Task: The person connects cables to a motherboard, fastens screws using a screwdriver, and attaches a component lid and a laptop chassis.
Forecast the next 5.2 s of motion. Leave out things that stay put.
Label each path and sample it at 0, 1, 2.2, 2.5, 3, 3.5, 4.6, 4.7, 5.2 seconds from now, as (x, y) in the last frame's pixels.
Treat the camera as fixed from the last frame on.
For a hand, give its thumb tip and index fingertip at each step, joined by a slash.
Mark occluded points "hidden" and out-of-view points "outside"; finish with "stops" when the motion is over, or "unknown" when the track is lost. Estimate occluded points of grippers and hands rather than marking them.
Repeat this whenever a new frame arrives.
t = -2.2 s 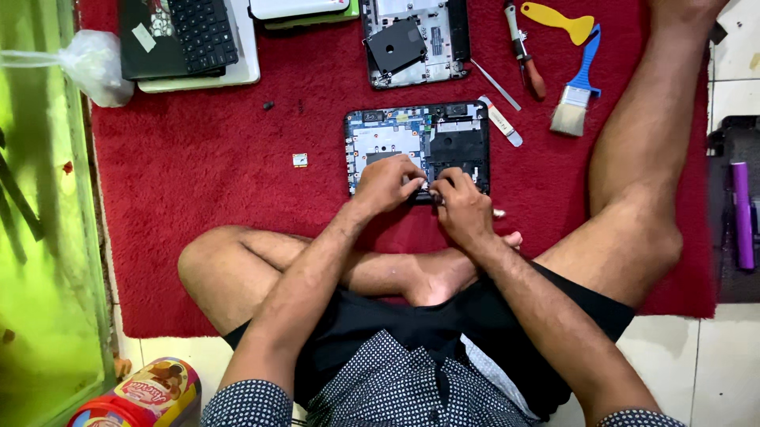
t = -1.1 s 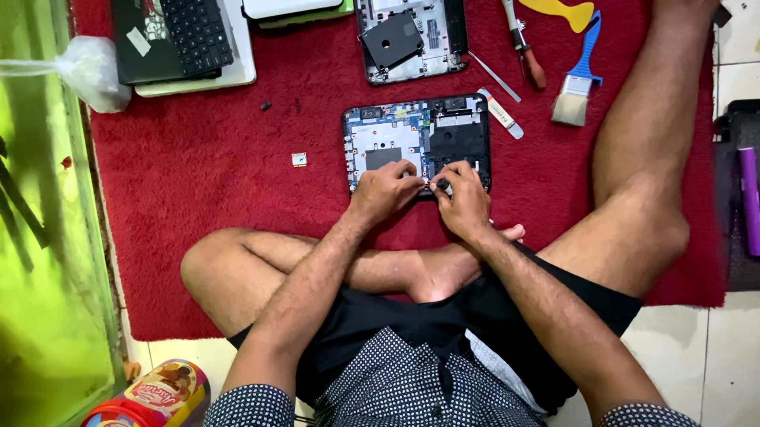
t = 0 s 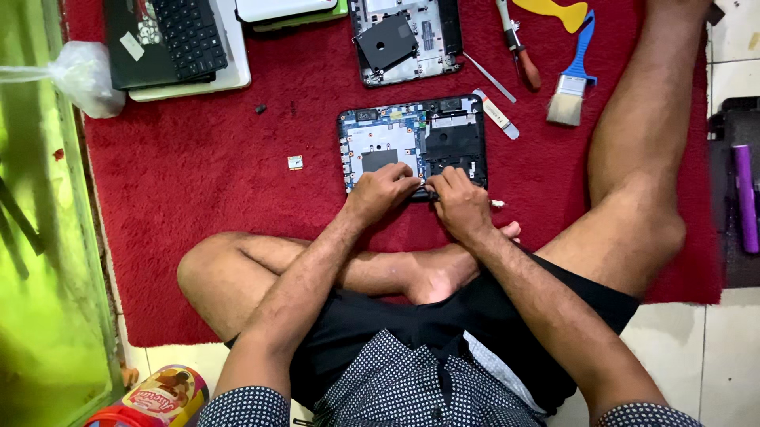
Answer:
black and silver screwdriver: (465, 196) (465, 198) (468, 192) (473, 181) (470, 176) (528, 157) (457, 161) (422, 180) (388, 182)
left hand: (417, 183)/(416, 184) (416, 182)/(416, 184) (419, 183)/(412, 184) (419, 183)/(411, 186) (416, 186)/(409, 188) (299, 149)/(298, 144) (325, 177)/(323, 172) (333, 187)/(335, 179) (344, 191)/(345, 184)
right hand: (428, 189)/(432, 185) (430, 189)/(432, 186) (430, 188)/(433, 185) (429, 185)/(427, 185) (433, 187)/(430, 187) (505, 151)/(502, 128) (456, 162)/(463, 152) (421, 185)/(429, 162) (381, 180)/(381, 174)

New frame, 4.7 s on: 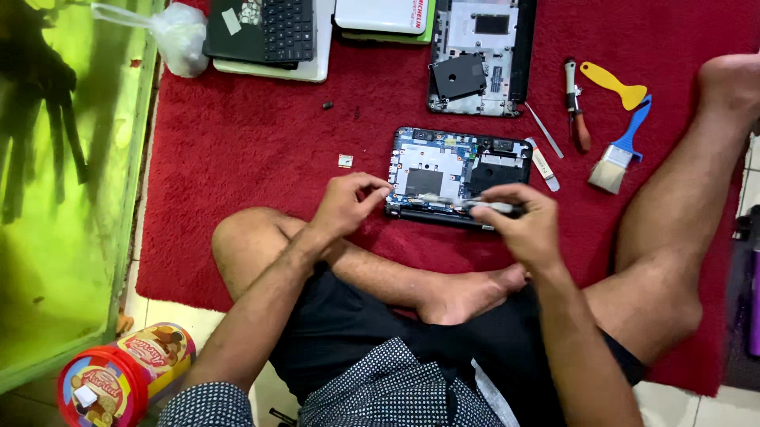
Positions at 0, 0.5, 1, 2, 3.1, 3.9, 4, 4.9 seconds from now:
black and silver screwdriver: (473, 205) (441, 198) (404, 206) (384, 202) (396, 192) (392, 190) stops
left hand: (386, 190)/(390, 184) (392, 197)/(394, 191) (381, 215)/(387, 188) (355, 173)/(368, 166) (353, 131)/(351, 135) (391, 136)/(393, 134) (391, 137)/(393, 134) (405, 156)/(407, 156)
right hand: (470, 209)/(483, 191) (434, 196)/(437, 190) (401, 204)/(402, 202) (385, 206)/(376, 205) stops

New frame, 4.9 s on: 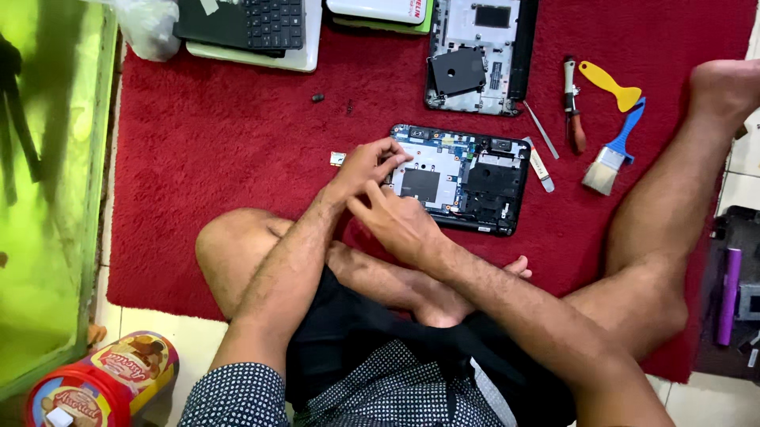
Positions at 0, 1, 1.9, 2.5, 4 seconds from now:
black and silver screwdriver: (389, 192) (490, 214) (491, 214) (493, 216) (521, 186)
small white square wireless card: (337, 159) (337, 159) (337, 159) (337, 159) (485, 190)
left hand: (403, 158)/(405, 158) (436, 201)/(438, 194) (432, 202)/(434, 198) (405, 174)/(405, 160) (479, 202)/(481, 200)
right hand: (379, 210)/(369, 210) (487, 215)/(489, 206) (490, 213)/(493, 205) (487, 216)/(491, 207) (506, 192)/(511, 181)

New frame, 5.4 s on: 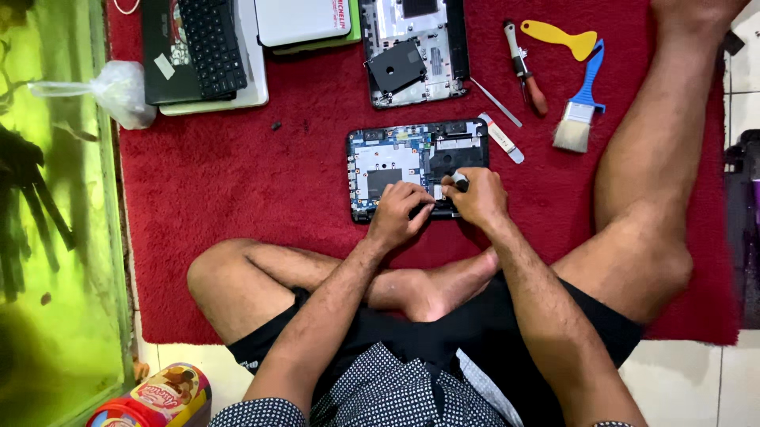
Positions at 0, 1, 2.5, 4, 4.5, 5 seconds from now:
black and silver screwdriver: (458, 181) (478, 192) (448, 199) (439, 198) (511, 172) (543, 189)
left hand: (432, 206)/(432, 202) (435, 206)/(435, 203) (435, 209)/(435, 206) (437, 208)/(438, 202) (439, 203)/(441, 199) (441, 195)/(446, 176)
right hand: (447, 189)/(450, 185) (471, 194)/(470, 184) (451, 204)/(444, 186) (444, 200)/(430, 183) (512, 182)/(515, 168) (446, 199)/(443, 188)

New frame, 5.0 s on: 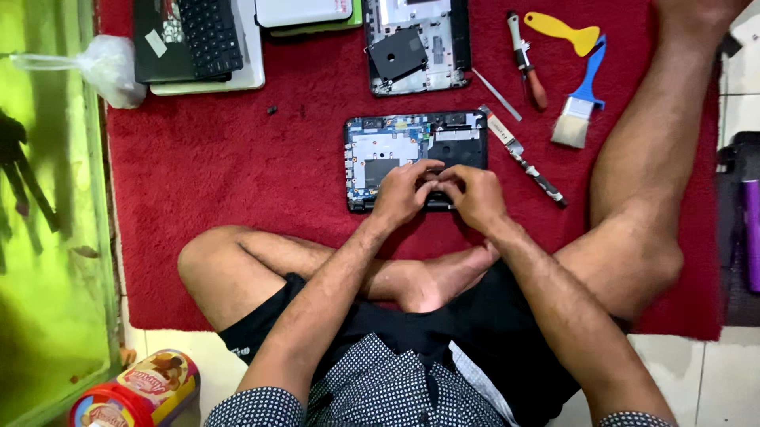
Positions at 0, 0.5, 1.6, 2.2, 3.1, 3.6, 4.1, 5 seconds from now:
black and silver screwdriver: (537, 176) (537, 176) (537, 176) (537, 176) (537, 176) (537, 176) (542, 153) (552, 148)
left hand: (436, 184)/(442, 165) (433, 172)/(433, 143) (441, 179)/(427, 131) (436, 176)/(433, 132) (423, 197)/(422, 184) (411, 193)/(412, 174) (291, 149)/(293, 139) (311, 156)/(311, 150)
right hand: (441, 189)/(438, 177) (449, 183)/(449, 179) (447, 183)/(451, 182) (449, 182)/(451, 178) (442, 200)/(440, 200) (485, 181)/(481, 166) (540, 169)/(538, 157) (529, 148)/(551, 160)

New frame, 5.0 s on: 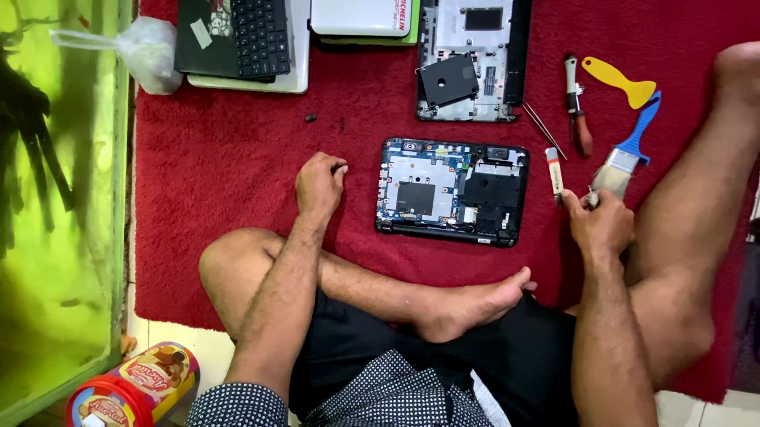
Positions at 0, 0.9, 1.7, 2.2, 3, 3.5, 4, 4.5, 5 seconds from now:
black and silver screwdriver: (593, 198) (481, 216) (470, 211) (435, 172) (372, 157) (358, 160) (362, 151) (364, 154) (444, 160)
left hand: (345, 168)/(345, 162) (436, 198)/(437, 192) (429, 203)/(430, 201) (408, 183)/(406, 170) (363, 177)/(384, 139) (338, 152)/(340, 143) (351, 168)/(351, 165) (349, 167)/(346, 159) (354, 164)/(351, 165)
right hand: (566, 191)/(585, 206) (480, 225)/(478, 206) (476, 213)/(469, 206) (436, 174)/(441, 165) (387, 160)/(391, 156) (372, 161)/(378, 161) (375, 162)/(367, 152) (382, 172)/(367, 161) (447, 160)/(445, 147)

